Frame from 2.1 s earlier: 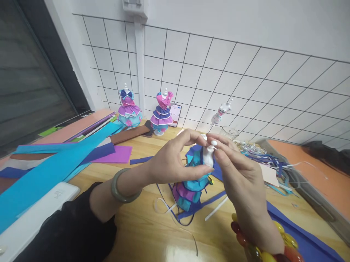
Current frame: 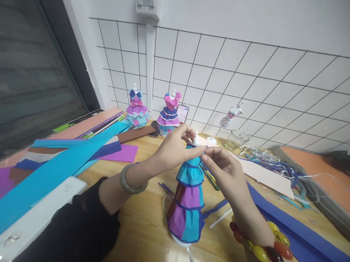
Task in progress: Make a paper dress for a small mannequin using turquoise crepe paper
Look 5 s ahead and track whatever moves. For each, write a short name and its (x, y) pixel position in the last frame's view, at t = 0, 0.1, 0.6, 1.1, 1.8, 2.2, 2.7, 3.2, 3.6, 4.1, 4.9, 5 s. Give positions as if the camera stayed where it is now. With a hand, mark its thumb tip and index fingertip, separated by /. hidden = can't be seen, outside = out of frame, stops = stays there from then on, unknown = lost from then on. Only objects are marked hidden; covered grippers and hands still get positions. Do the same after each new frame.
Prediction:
small mannequin in tiered turquoise paper dress: (189, 191) (189, 191) (190, 182) (194, 170) (192, 170) (192, 170) (192, 170) (192, 170) (190, 170) (190, 169) stops
left hand: (204, 148)/(195, 139) (205, 149)/(195, 139) (200, 139)/(191, 131) (203, 140)/(198, 132) (199, 150)/(208, 135) (198, 153)/(209, 135) (198, 155)/(211, 137) (196, 157)/(213, 139) (204, 154)/(207, 139) (199, 154)/(204, 136) (196, 155)/(202, 138) (196, 156)/(202, 137)
right hand: (202, 155)/(204, 155) (200, 157)/(203, 156) (204, 158)/(205, 153) (209, 150)/(208, 147) (207, 152)/(209, 144) (207, 152)/(208, 146) (204, 153)/(209, 148) (202, 153)/(210, 153) (201, 155)/(208, 154) (216, 148)/(217, 150) (202, 156)/(208, 157) (203, 156)/(210, 158)

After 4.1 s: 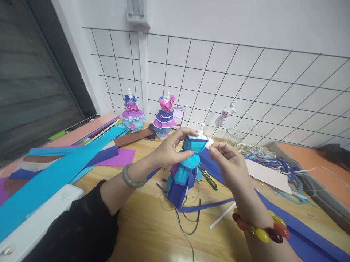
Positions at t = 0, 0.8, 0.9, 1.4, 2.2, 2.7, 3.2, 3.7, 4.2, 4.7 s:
left hand: (194, 154)/(198, 137) (191, 155)/(196, 138) (191, 156)/(196, 137) (197, 152)/(197, 139) (198, 159)/(207, 138) (188, 152)/(206, 138) (192, 150)/(200, 137) (192, 150)/(200, 136) (192, 156)/(202, 136) (200, 158)/(209, 131)
right hand: (210, 147)/(211, 150) (197, 156)/(203, 157) (198, 157)/(205, 158) (201, 153)/(206, 157) (215, 148)/(218, 153) (207, 157)/(210, 155) (200, 154)/(204, 158) (196, 157)/(204, 157) (204, 155)/(212, 157) (204, 156)/(207, 157)

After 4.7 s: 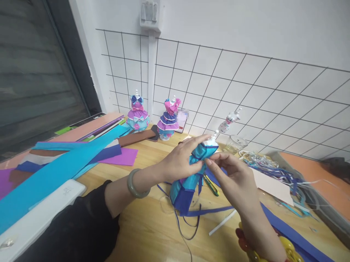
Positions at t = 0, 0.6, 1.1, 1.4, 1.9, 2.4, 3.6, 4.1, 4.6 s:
small mannequin in tiered turquoise paper dress: (190, 177) (196, 182) (197, 183) (197, 185) stops
left hand: (204, 162)/(215, 136) (202, 158)/(218, 148) (206, 164)/(218, 148) (203, 162)/(219, 149) (203, 159)/(224, 149) (205, 156)/(206, 132) (207, 156)/(207, 146) stops

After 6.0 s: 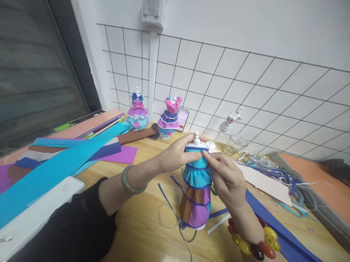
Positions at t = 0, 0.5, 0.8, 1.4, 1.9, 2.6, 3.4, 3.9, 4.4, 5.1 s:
small mannequin in tiered turquoise paper dress: (196, 185) (196, 183) (197, 183) (197, 182) (195, 181) (196, 180) (196, 181) (204, 190) (205, 178) (204, 169)
left hand: (205, 155)/(210, 143) (202, 152)/(205, 136) (202, 152)/(204, 134) (201, 151)/(202, 132) (200, 149)/(200, 130) (199, 148)/(198, 129) (200, 149)/(199, 128) (213, 165)/(205, 127) (208, 152)/(207, 144) (209, 156)/(209, 151)
right hand: (211, 165)/(203, 153) (210, 164)/(202, 151) (212, 163)/(204, 151) (209, 161)/(201, 148) (212, 162)/(204, 150) (210, 162)/(203, 151) (216, 158)/(213, 145) (216, 154)/(209, 152) (233, 147)/(225, 147) (229, 148)/(222, 144)

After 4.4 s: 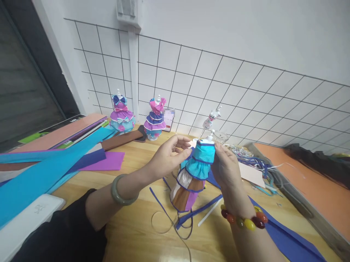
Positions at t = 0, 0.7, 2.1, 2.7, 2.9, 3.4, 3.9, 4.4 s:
small mannequin in tiered turquoise paper dress: (192, 175) (191, 167) (191, 166) (191, 166) (190, 165) stops
left hand: (192, 150)/(192, 143) (194, 154)/(194, 149) (188, 156)/(192, 155) (188, 158)/(191, 157) (189, 154)/(191, 149) (191, 151)/(189, 148) (191, 149)/(189, 149) (192, 148)/(187, 151)
right hand: (214, 143)/(208, 144) (211, 144)/(205, 142) (212, 143)/(207, 144) (212, 143)/(207, 144) (211, 144)/(206, 143) (207, 147)/(202, 143) (207, 146)/(202, 143) (210, 147)/(201, 144)

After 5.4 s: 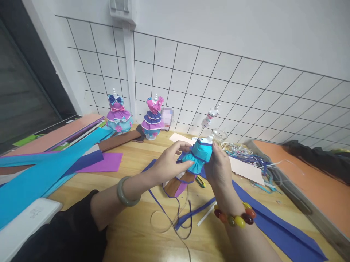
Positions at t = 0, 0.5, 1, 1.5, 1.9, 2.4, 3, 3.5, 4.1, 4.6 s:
small mannequin in tiered turquoise paper dress: (191, 166) (188, 163) (188, 162) (188, 162) (188, 162) (184, 166) (183, 165) stops
left hand: (193, 163)/(193, 147) (188, 158)/(186, 146) (185, 156)/(190, 152) (184, 156)/(189, 154) (183, 156)/(189, 151) (195, 159)/(194, 151) (191, 157)/(192, 151) (191, 155)/(190, 151) (191, 159)/(191, 151) (187, 155)/(188, 145)
right hand: (212, 142)/(206, 143) (208, 145)/(203, 144) (208, 145)/(203, 145) (209, 145)/(204, 145) (209, 144)/(204, 145) (206, 148)/(197, 142) (192, 156)/(190, 154) (190, 157)/(187, 152) (192, 153)/(189, 149) (192, 152)/(190, 148)

